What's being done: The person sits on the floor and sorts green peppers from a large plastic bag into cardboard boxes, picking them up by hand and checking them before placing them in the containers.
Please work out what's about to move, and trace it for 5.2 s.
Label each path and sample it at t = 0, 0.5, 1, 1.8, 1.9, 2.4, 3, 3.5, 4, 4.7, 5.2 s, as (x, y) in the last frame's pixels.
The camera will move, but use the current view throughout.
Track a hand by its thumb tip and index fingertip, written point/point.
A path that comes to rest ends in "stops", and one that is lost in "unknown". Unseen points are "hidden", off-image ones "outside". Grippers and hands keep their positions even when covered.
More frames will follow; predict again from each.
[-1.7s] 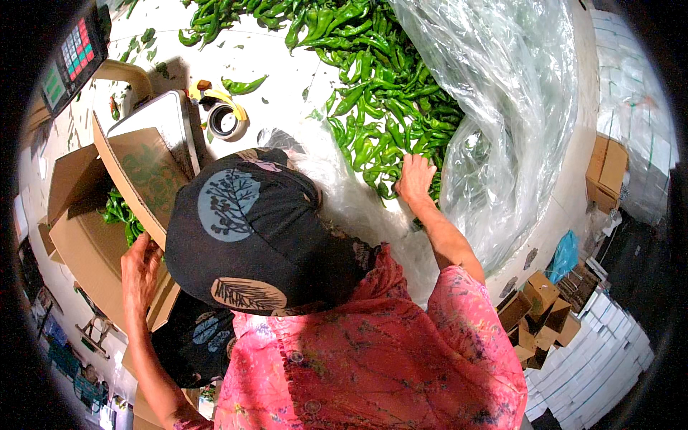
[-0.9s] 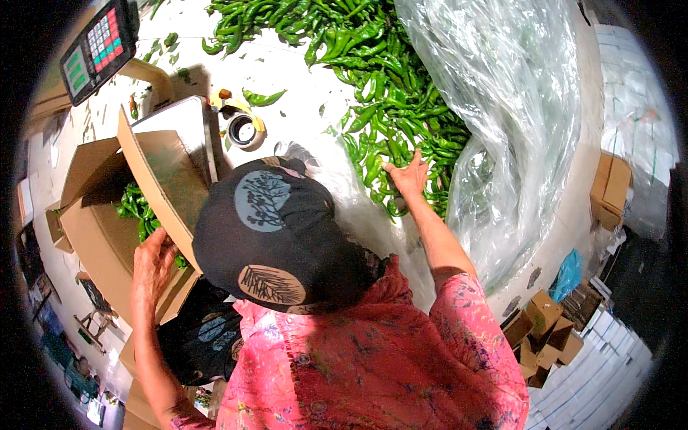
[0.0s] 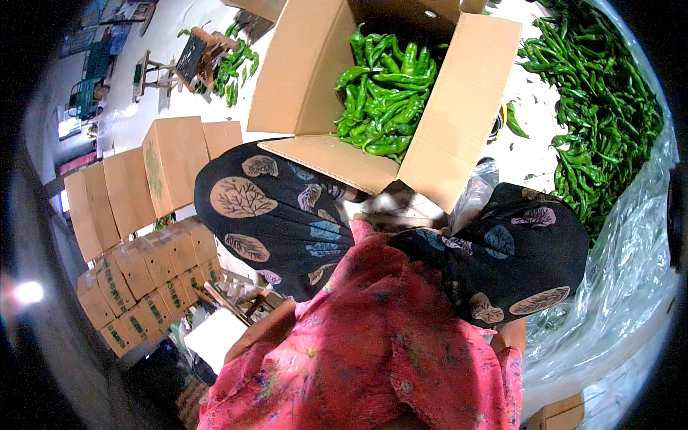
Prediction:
bunch of green peppers: hidden hidden hidden (511, 258) (511, 266) (512, 259) (581, 256) (571, 62) (407, 64) (417, 96) (413, 97)
left hand: (273, 257)/(277, 258) (277, 259)/(283, 260) (158, 218)/(153, 182) outside/(438, 409) (434, 414)/(469, 357) (463, 313)/(470, 292) (583, 348)/(611, 282) unknown
right hand: (529, 270)/(534, 275) (530, 272)/(535, 273) (516, 262)/(525, 260) (504, 263)/(517, 273) (503, 272)/(514, 279) (503, 263)/(514, 274) (578, 290)/(594, 286) (609, 188)/(659, 125) (395, 118)/(413, 62) (417, 49)/(417, 32) (410, 58)/(408, 32)

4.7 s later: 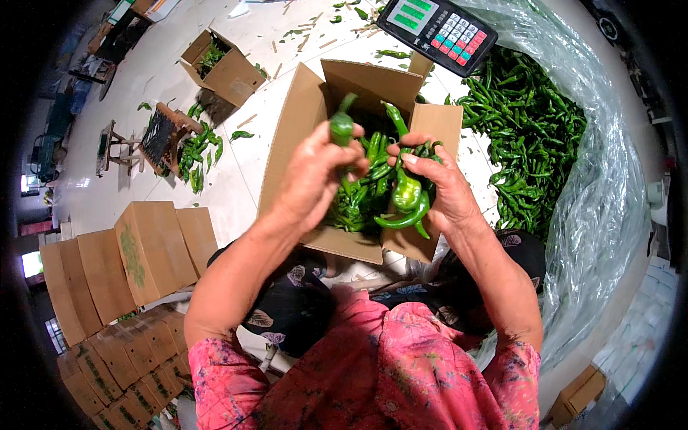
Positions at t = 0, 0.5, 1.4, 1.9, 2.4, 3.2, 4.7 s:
bunch of green peppers: (387, 177) (384, 179) (376, 168) (345, 183) (363, 183) (363, 183) hidden
left hand: (356, 149)/(358, 132) (343, 136)/(338, 117) (385, 182)/(373, 150) (320, 164)/(319, 146) (336, 188)/(344, 163) (352, 154)/(350, 148) (387, 137)/(390, 149)
right hand: (410, 157)/(404, 140) (403, 163)/(395, 138) (400, 138)/(378, 140) (394, 178)/(395, 167) (480, 152)/(464, 142) (474, 175)/(470, 185) (398, 206)/(401, 186)

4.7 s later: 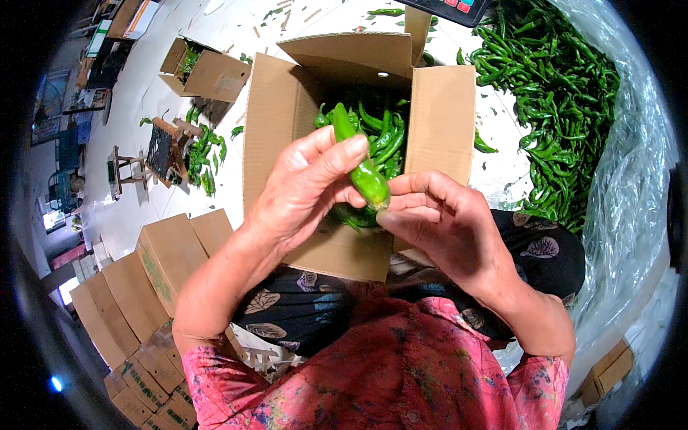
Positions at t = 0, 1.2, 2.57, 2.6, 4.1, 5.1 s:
light green pepper: (359, 161) (346, 168) hidden hidden hidden hidden
bunch of green peppers: hidden hidden (527, 238) (526, 237) (516, 219) (602, 212)
left hand: (357, 136)/(370, 147) (319, 139)/(305, 116) (368, 171)/(361, 151) (368, 172)/(361, 152) (388, 182)/(391, 163) (539, 280)/(520, 161)
right hand: (387, 229)/(390, 198) (609, 210)/(599, 185) (520, 240)/(535, 243) (519, 237)/(536, 242) (520, 226)/(532, 214) (602, 246)/(600, 166)

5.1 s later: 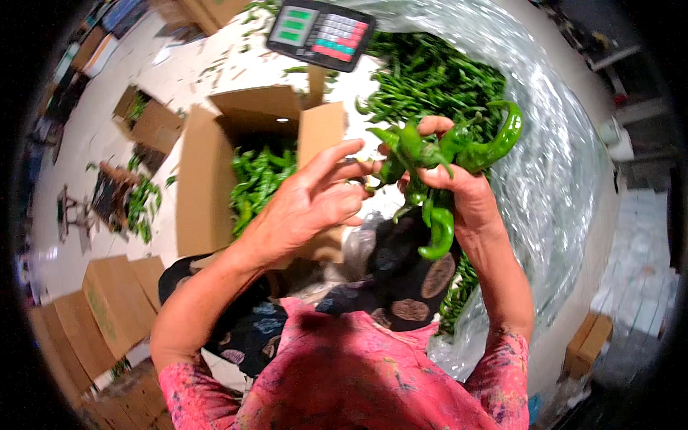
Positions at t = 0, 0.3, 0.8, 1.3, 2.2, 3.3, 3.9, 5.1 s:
bunch of green peppers: (441, 161) (319, 172) (269, 188) (270, 212) (257, 228) hidden hidden hidden
left hand: (363, 199)/(358, 147) (270, 175)/(288, 152) (206, 187)/(219, 179) (221, 218)/(223, 199) (254, 230)/(263, 199) (271, 219)/(270, 203) (265, 223)/(270, 208) (264, 230)/(273, 218)
right hand: (429, 172)/(418, 127) (291, 176)/(282, 154) (281, 199)/(279, 162) (263, 198)/(275, 185) (272, 177)/(264, 170) (401, 261)/(407, 253) (402, 245)/(410, 233) (388, 238)/(391, 236)

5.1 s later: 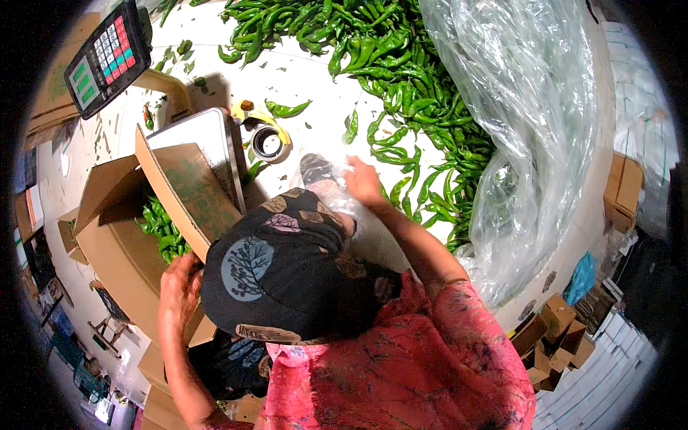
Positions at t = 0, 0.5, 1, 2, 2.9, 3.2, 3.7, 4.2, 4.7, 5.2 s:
small green pepper: (351, 126) (347, 125) (380, 118) hidden hidden hidden hidden hidden hidden hidden
bunch of green peppers: hidden hidden hidden hidden hidden hidden hidden (416, 171) (414, 170) (203, 89)
left hand: (197, 276)/(196, 259) (200, 275)/(198, 258) (199, 277)/(200, 257) (203, 262)/(201, 242) (186, 274)/(179, 251) (187, 279)/(179, 256) (190, 271)/(184, 245) (196, 268)/(192, 241) (193, 272)/(186, 245) (135, 281)/(138, 209)
right hand: (342, 174)/(347, 166) (344, 139)/(357, 136) (376, 124)/(391, 119) (406, 168)/(401, 135) (405, 148)/(397, 140) (418, 153)/(422, 137) (405, 136)/(422, 139) (397, 173)/(431, 167) (409, 161)/(416, 160) (168, 115)/(173, 91)

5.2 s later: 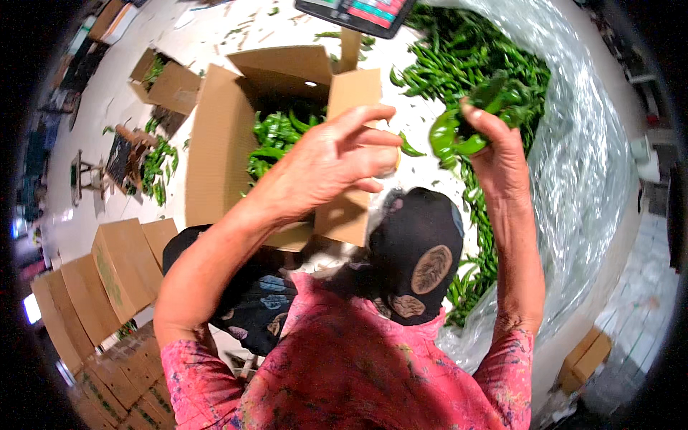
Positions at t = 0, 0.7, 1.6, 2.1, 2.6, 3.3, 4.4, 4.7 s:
bunch of green peppers: (478, 116) (307, 149) (324, 114) (325, 106) (288, 149) hidden hidden hidden
left hand: (392, 149)/(394, 118) (246, 164)/(259, 137) (194, 107)/(205, 89) (193, 116)/(205, 102) (215, 131)/(225, 121) (260, 133)/(266, 124) (293, 151)/(292, 144) (296, 154)/(298, 146)
right hand: (473, 112)/(467, 100) (281, 139)/(281, 127) (307, 109)/(306, 89) (309, 81)/(309, 69) (480, 149)/(474, 141) (417, 290)/(417, 296) (421, 245)/(440, 244) (430, 249)/(438, 248)

